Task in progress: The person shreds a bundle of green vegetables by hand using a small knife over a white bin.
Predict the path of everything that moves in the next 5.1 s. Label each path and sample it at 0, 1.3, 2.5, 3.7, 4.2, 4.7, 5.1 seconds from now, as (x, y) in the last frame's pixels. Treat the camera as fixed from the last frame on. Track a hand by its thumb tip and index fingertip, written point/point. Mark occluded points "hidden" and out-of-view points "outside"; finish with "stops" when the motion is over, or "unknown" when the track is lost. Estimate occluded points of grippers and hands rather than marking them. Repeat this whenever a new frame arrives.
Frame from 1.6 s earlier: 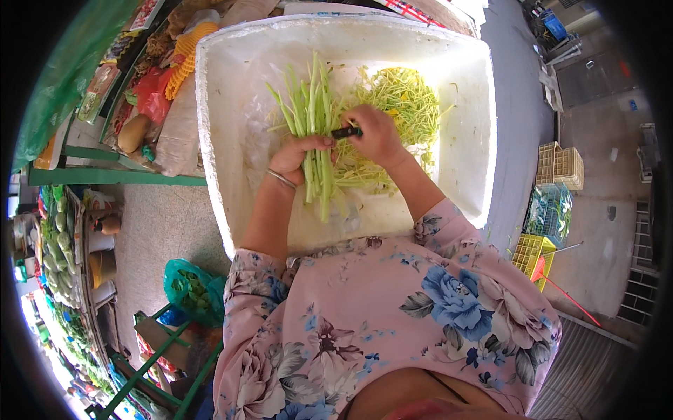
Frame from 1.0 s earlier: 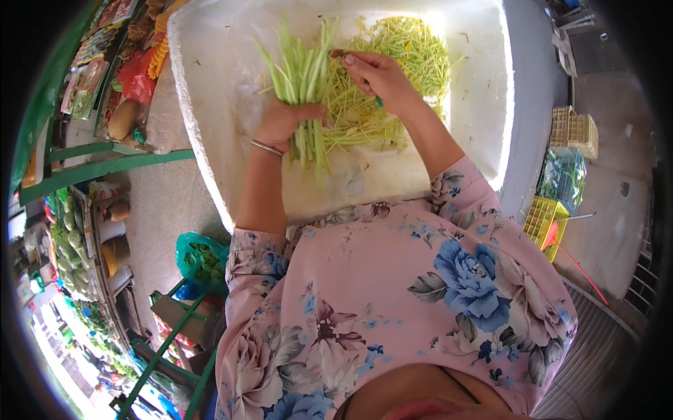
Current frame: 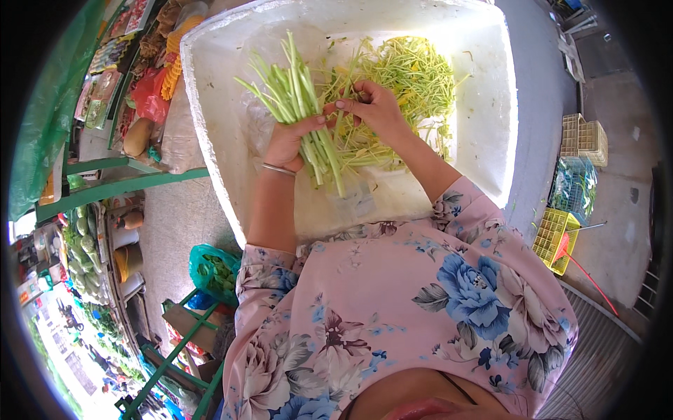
small knife with green handle: (357, 98) (365, 97) (427, 67) (351, 100) (367, 107) (383, 115) (355, 117)
left hand: (321, 119)/(320, 103) (316, 121)/(321, 108) (312, 137)/(321, 108) (320, 129)/(322, 102) (317, 124)/(323, 114) (332, 124)/(331, 109) (327, 112)/(333, 106)
right hand: (341, 100)/(343, 100) (340, 92)/(344, 102) (404, 64)/(409, 66) (363, 109)/(366, 109) (352, 95)/(349, 81) (368, 118)/(353, 105) (351, 118)/(342, 101)

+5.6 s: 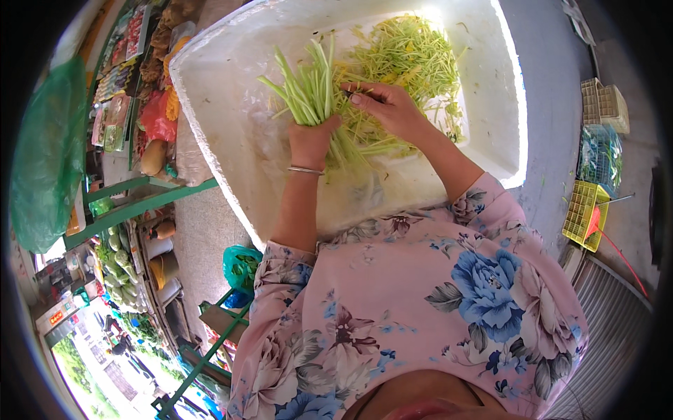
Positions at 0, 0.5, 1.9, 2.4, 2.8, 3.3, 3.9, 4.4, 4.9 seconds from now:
bundle of green vegetable stalks: (317, 109) (297, 119) (319, 118) (326, 115) (329, 113) (320, 112) (312, 113) (277, 116) (292, 113)
small knife with green handle: (360, 93) (403, 76) (392, 104) (373, 105) (368, 108) (365, 107) (377, 124) (377, 105) (366, 116)
left hand: (337, 117)/(329, 106) (316, 125)/(311, 109) (341, 129)/(336, 106) (338, 116)/(346, 105) (344, 109)/(346, 103) (333, 108)/(336, 102) (322, 108)/(327, 98) (300, 108)/(295, 98) (318, 107)/(308, 97)
right hand: (355, 99)/(348, 90) (381, 88)/(384, 72) (372, 108)/(377, 116) (355, 105)/(356, 108) (351, 114)/(361, 106) (347, 112)/(353, 109) (348, 113)/(351, 114) (356, 109)/(354, 108) (350, 115)/(359, 114)

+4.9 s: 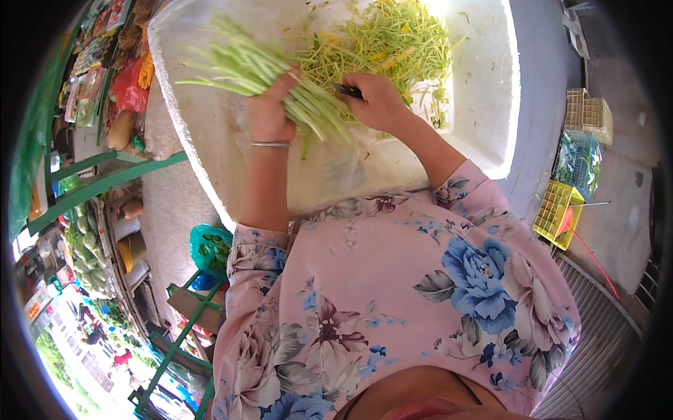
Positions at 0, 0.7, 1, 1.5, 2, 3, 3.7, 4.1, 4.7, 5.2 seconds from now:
bundle of green vegetable stalks: (273, 82) (283, 84) (291, 86) (312, 92) (309, 91) (260, 94) (248, 91) (290, 88) (273, 84) (277, 57)
small knife with green handle: (351, 91) (357, 86) (365, 80) (373, 68) (358, 92) hidden (367, 72) (356, 97) (385, 80) (388, 76)
left hand: (302, 78)/(292, 66) (304, 77)/(302, 71) (312, 88)/(313, 74) (333, 99)/(335, 80) (327, 95)/(332, 78) (275, 95)/(280, 83) (259, 90)/(266, 69) (306, 93)/(314, 75) (292, 81)/(291, 66) (274, 43)/(271, 17)
right hand: (335, 90)/(344, 89) (334, 92)/(347, 94) (341, 68)/(341, 60) (345, 64)/(346, 61) (345, 66)/(329, 58) (370, 18)/(372, 18) (337, 69)/(341, 73) (321, 90)/(330, 86) (371, 49)/(371, 47) (394, 54)/(377, 44)

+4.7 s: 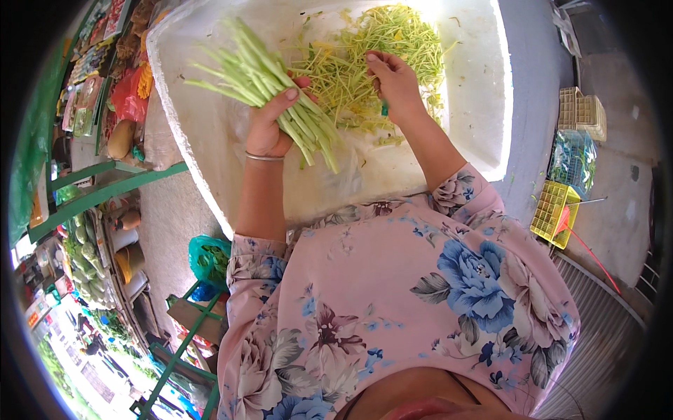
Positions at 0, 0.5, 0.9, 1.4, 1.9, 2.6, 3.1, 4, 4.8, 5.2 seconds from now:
bundle of green vegetable stalks: (273, 94) (278, 68) (267, 52) (288, 47) (311, 49) (306, 41) (310, 47) (305, 37) (282, 25) (286, 15)
small knife with green handle: (381, 89) (385, 86) (365, 52) (391, 55) (446, 49) (455, 78) (434, 68) (397, 54) (397, 75) (375, 66)
left hand: (292, 92)/(290, 76) (276, 55)/(272, 29) (284, 50)/(285, 18) (305, 27)/(297, 16) (314, 30)/(323, 20) (298, 21)/(314, 14) (344, 30)/(346, 27) (327, 24)/(324, 15) outside outside
right hand: (367, 59)/(367, 56) (390, 65)/(374, 55) (352, 39)/(352, 42) (363, 41)/(370, 31) (431, 24)/(408, 17) (469, 46)/(433, 31) (416, 27)/(398, 21) (363, 43)/(366, 43) (378, 63)/(382, 65) (365, 66)/(368, 51)

